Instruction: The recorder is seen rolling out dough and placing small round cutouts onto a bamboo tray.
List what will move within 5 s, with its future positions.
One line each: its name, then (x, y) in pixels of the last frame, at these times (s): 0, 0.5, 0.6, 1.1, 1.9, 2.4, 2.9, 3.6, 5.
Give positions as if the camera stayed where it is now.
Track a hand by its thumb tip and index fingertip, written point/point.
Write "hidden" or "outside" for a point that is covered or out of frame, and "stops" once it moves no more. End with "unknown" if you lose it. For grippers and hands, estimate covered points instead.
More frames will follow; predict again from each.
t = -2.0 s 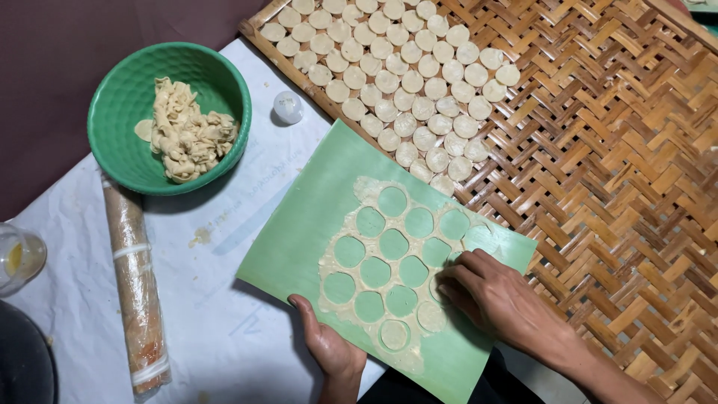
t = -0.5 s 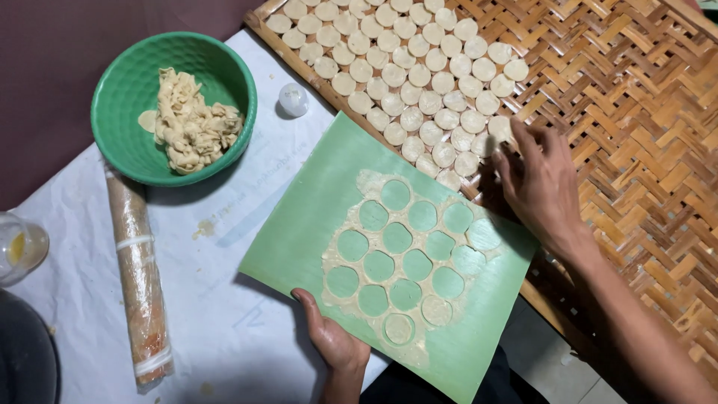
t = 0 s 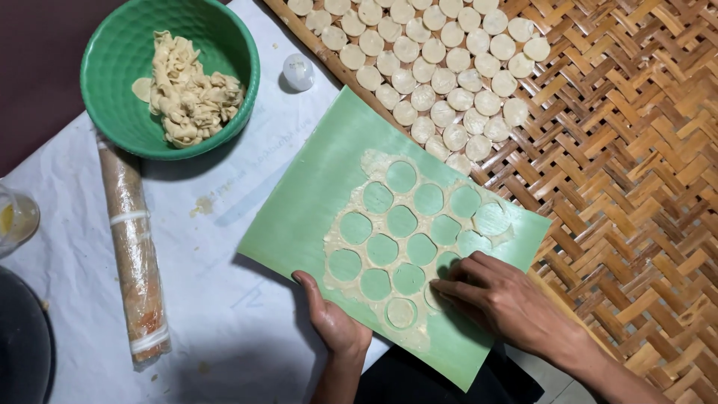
green plastic mat: (390, 238) (389, 239) (390, 239) (387, 240) (390, 239) (393, 236) (394, 237) (391, 239) (355, 200)
sheet of dough: (404, 247) (403, 248) (403, 248) (404, 245) (402, 242) (400, 240) (401, 241) (400, 237) (377, 204)
small dough round: (435, 295) (433, 295) (433, 294) (457, 231) (522, 95) stops
small dough round: (402, 312) (401, 312) (402, 312) (402, 312) (400, 310) (395, 313) (394, 314) (398, 311) (519, 107)
left hand: (295, 282)/(321, 245) (295, 283)/(319, 246) (297, 283)/(320, 247) (298, 281)/(321, 246) (296, 279)/(325, 244) (296, 281)/(325, 246) (296, 282)/(325, 245) (296, 281)/(324, 248) (249, 251)/(275, 207)
right hand: (457, 299)/(434, 281) (451, 302)/(446, 287) (450, 297)/(449, 285) (474, 228)/(464, 219) (507, 144)/(516, 120) (415, 322)/(393, 296) (414, 320)/(387, 300) (413, 322)/(395, 308) (512, 115)/(516, 100)

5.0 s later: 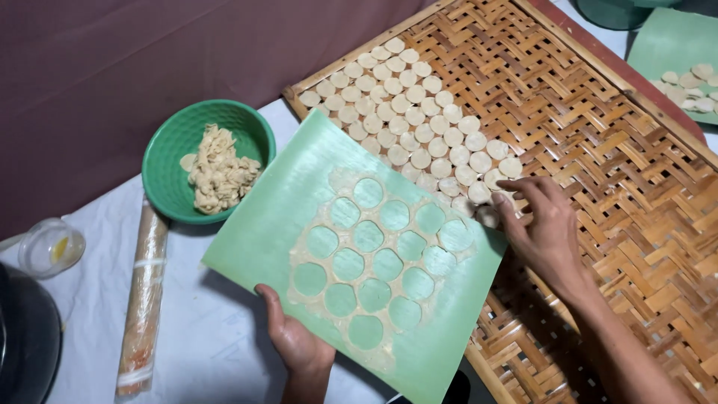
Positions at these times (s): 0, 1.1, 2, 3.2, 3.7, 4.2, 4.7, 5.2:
green plastic mat: (357, 258) (273, 313) (278, 300) (267, 286) (271, 281) (275, 278) (285, 271) (289, 284)
small white round cutter: hidden (295, 187) (313, 238) (305, 285) (343, 292) (354, 269) (225, 290) (325, 199)
sheet of dough: (376, 264) (283, 308) (282, 301) (262, 294) (277, 285) (280, 282) (253, 254) (279, 257)
small dough round: (505, 193) (468, 171) stops
left hand: (259, 293)/(288, 257) outside/(241, 376) (185, 375)/(198, 381) (183, 373)/(200, 388) (194, 367)/(212, 379) (202, 365)/(217, 378) (210, 357)/(224, 372) (213, 368)/(227, 377)
right hand: (499, 199)/(504, 187) (294, 199)/(286, 174) (305, 245)/(329, 230) (300, 299)/(312, 274) (341, 307)/(355, 280) (343, 282)/(360, 252) (213, 303)/(237, 272) (308, 205)/(340, 190)

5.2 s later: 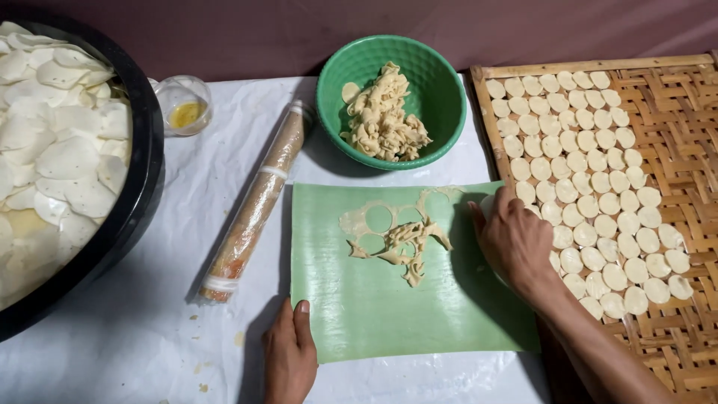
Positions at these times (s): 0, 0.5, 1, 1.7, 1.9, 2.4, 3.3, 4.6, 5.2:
green plastic mat: (408, 269) (411, 272) (413, 275) (417, 284) (419, 282) (416, 278) (424, 285) (394, 289) (394, 289)
plastic-wrapped rolling pin: (258, 202) (258, 202) (258, 202) (258, 202) (258, 202) (258, 202) (258, 202) (325, 224) (366, 257)
small white round cutter: (487, 206) (432, 191) (349, 231) (438, 221) (396, 253) (465, 175) stops
sheet of dough: (404, 236) (396, 240) (381, 258) (410, 257) (393, 274) (393, 268) (401, 246) (367, 262) (372, 280)
left hand: (302, 309)/(307, 323) (303, 307)/(308, 324) (307, 309)/(313, 314) (308, 307)/(314, 315) (306, 305)/(311, 320) (307, 306)/(306, 314) (309, 310)/(309, 317) (289, 277)/(281, 240) (337, 275)/(350, 238)
right hand: (470, 203)/(509, 206) (432, 188)/(456, 188) (356, 234)/(368, 213) (438, 217)/(456, 188) (400, 253)/(404, 238) (393, 238)/(411, 203) (436, 253)/(407, 222) (389, 263)/(389, 240) (407, 297)/(395, 276)

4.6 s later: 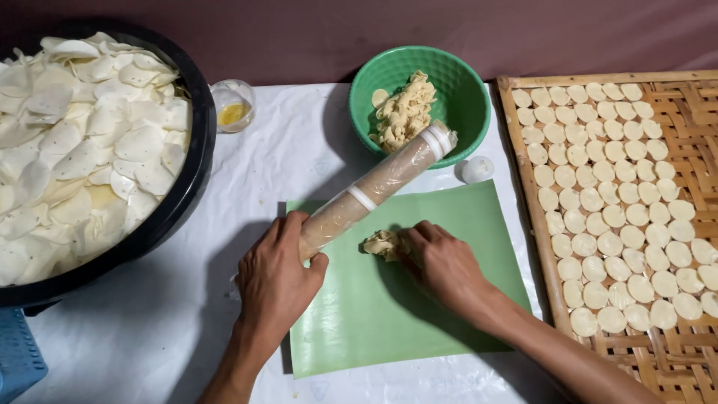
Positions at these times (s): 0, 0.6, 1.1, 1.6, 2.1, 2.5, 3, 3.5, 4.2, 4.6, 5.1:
plastic-wrapped rolling pin: (346, 209) (385, 243) (380, 245) (379, 242) (380, 242) (385, 265) (380, 228) (386, 249) (375, 231) (386, 273) (393, 296)
sheet of dough: (384, 244) (388, 258) (399, 240) stops
left hand: (311, 258)/(305, 224) (355, 260)/(369, 225) (378, 255)/(363, 221) (363, 218)/(339, 192) (361, 217)/(336, 176) (364, 252)/(346, 211) (353, 210)/(327, 153) (363, 233)/(351, 195) (365, 203)/(336, 174) (379, 271)/(360, 242) (384, 290)/(354, 251)
right hand: (405, 252)/(407, 229) (422, 284)/(411, 263) (423, 209)/(436, 213) (424, 216)/(434, 194) (420, 220)/(423, 182) (413, 249)/(435, 196) (417, 202)/(428, 163) (429, 237)/(437, 201) (418, 194)/(434, 158) (441, 248)/(446, 214) (435, 285)/(461, 239)

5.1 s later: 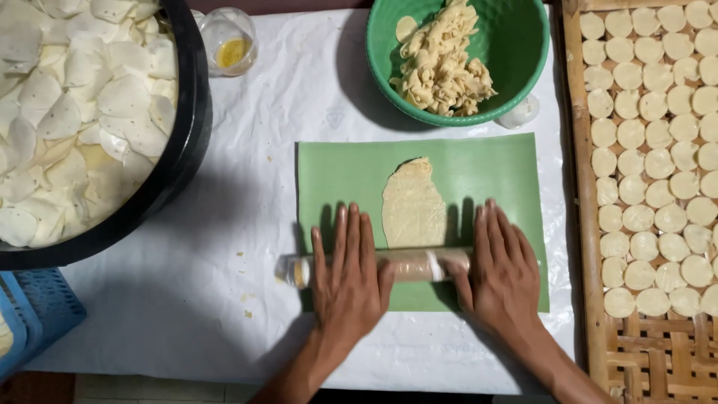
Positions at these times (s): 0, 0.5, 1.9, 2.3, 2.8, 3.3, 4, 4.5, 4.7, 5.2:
green plastic mat: (421, 224) (421, 224) (421, 224) (408, 250) (349, 242) stops
plastic-wrapped rolling pin: (404, 266) (407, 260) (405, 187) (395, 202) (385, 193) (394, 205) (402, 231) (366, 187) (364, 188) (375, 202)
left hand: (393, 261)/(364, 217) (398, 253)/(368, 202) (389, 184)/(368, 144) (366, 221)/(366, 186) (360, 215)/(359, 181) (377, 194)/(346, 156) (395, 254)/(362, 203) (357, 210)/(335, 193) (356, 174)/(319, 154) (372, 209)/(344, 175)
right hand: (449, 259)/(485, 210) (450, 266)/(486, 208) (444, 196)/(452, 148) (527, 209)/(563, 177) (485, 236)/(505, 251) (409, 178)/(409, 143) (423, 250)/(417, 199) (399, 159)/(405, 153) (393, 154)/(401, 146) (404, 179)/(395, 157)

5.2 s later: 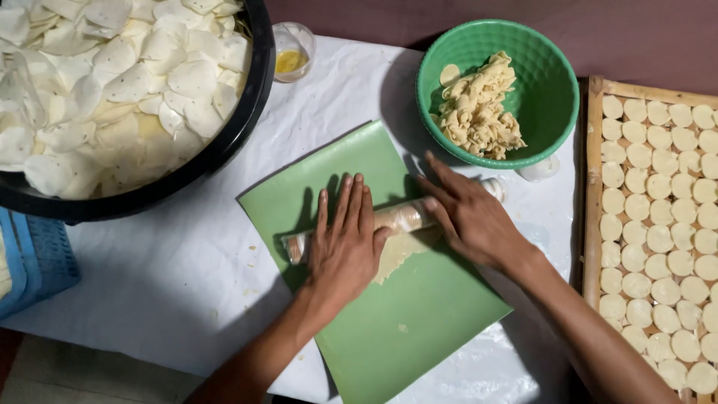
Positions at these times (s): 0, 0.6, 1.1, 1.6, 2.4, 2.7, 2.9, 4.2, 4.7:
plastic-wrapped rolling pin: (393, 220) (403, 231) (401, 190) (397, 227) (391, 224) (397, 234) (405, 246) (388, 190) (381, 217)
left hand: (389, 226)/(366, 187) (406, 248)/(380, 207) (391, 156)/(354, 123) (402, 246)/(373, 199) (391, 196)/(361, 159) (394, 222)/(367, 177) (404, 256)/(373, 213) (384, 186)/(366, 165) (374, 223)/(349, 225)
right hand: (428, 203)/(420, 179) (425, 206)/(420, 163) (474, 177)/(445, 158) (461, 204)/(449, 190) (433, 180)/(444, 185) (438, 206)/(438, 168) (446, 242)/(448, 191) (486, 217)/(497, 197) (481, 209)/(481, 213)

